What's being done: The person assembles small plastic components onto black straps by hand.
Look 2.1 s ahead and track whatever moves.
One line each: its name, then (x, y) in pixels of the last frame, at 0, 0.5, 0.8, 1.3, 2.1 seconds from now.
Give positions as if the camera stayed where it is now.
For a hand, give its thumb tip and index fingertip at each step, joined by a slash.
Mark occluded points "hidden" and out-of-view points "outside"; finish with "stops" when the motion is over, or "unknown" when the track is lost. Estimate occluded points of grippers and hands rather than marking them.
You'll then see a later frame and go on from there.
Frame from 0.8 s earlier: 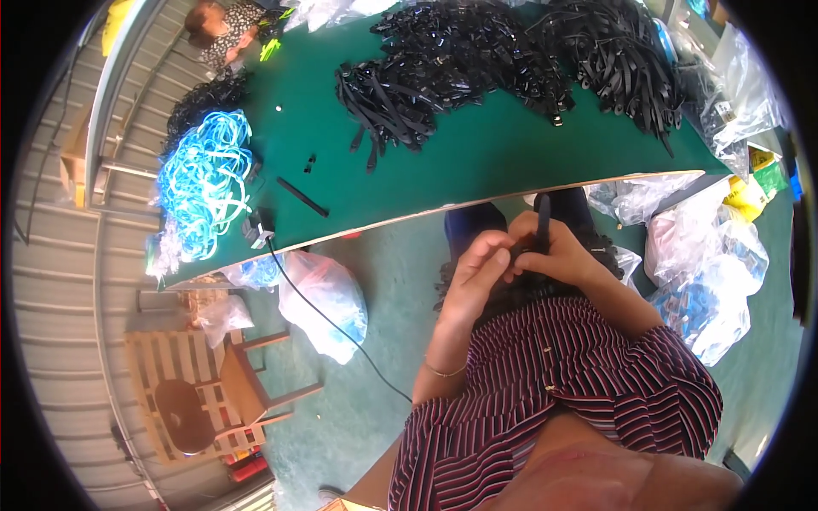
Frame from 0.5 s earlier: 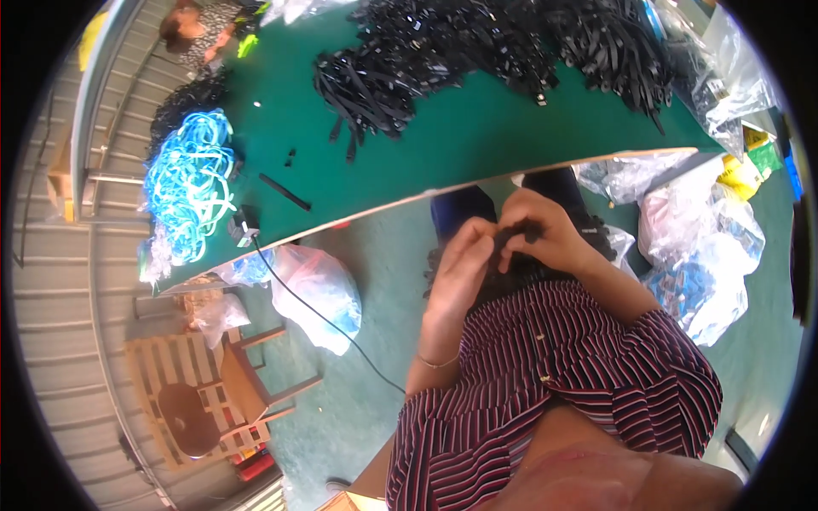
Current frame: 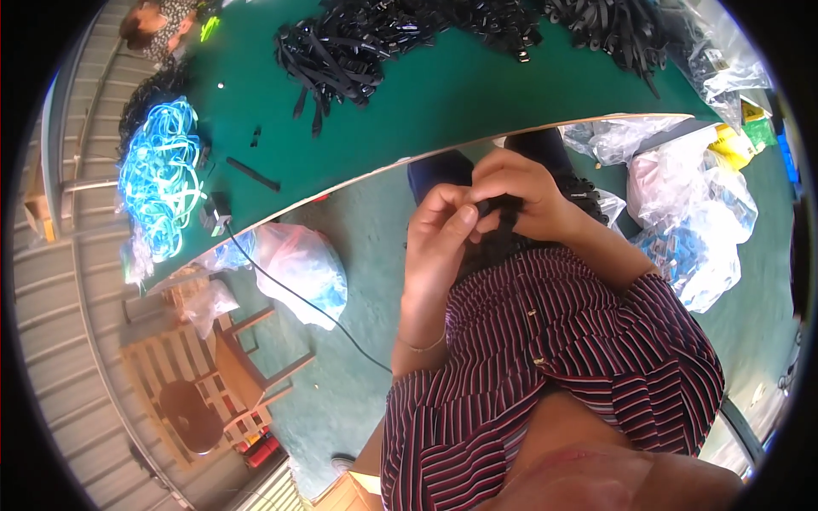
black strap with plastic fitting: (501, 208) (479, 208) (477, 210) (496, 216) (503, 203)
left hand: (470, 205)/(471, 207) (441, 222)/(455, 218) (443, 218)/(454, 215) (464, 214)/(469, 207) (487, 242)/(482, 242)
right hand: (482, 219)/(474, 196) (470, 227)/(460, 206) (469, 228)/(459, 207) (480, 225)/(470, 206) (486, 231)/(497, 240)

